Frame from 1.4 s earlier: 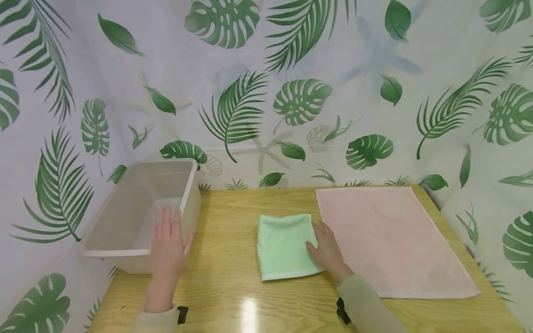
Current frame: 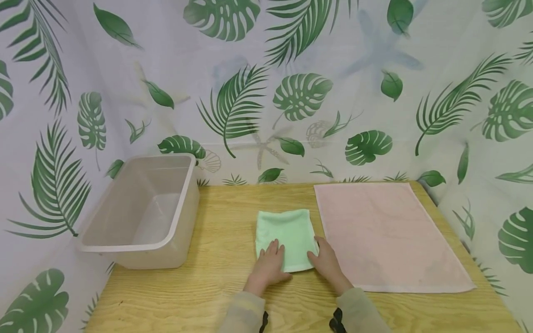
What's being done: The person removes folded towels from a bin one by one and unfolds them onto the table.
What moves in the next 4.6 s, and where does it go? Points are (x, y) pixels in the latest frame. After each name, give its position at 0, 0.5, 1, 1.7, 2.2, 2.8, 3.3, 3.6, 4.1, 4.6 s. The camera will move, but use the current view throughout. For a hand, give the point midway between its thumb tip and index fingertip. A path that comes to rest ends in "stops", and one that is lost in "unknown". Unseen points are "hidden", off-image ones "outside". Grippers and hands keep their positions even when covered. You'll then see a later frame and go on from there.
light green towel: (286, 240) (285, 237) (284, 240) (272, 241) (271, 245) (278, 243) (275, 248) (272, 250) (266, 253) (267, 259)
left hand: (293, 251) (292, 244) (270, 228) unknown
right hand: (317, 237) (318, 231) (315, 239) (311, 247) (307, 249) (309, 245) (319, 243) (322, 248) (322, 258) (324, 265)

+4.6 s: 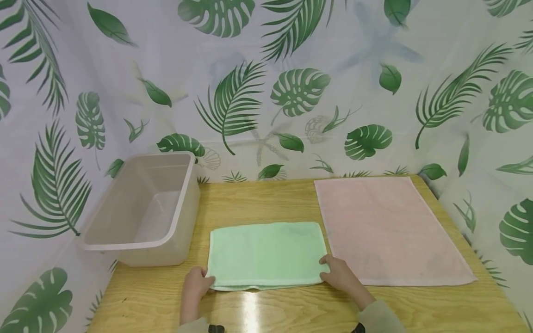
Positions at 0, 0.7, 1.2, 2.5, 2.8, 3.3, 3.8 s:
light green towel: (267, 255) (267, 255) (266, 249) (266, 236) stops
left hand: (222, 269) (225, 237) (223, 213) (243, 200) (252, 224) (246, 241) (237, 255)
right hand: (324, 260) (323, 232) (319, 205) (306, 194) (295, 217) (303, 233) (311, 247)

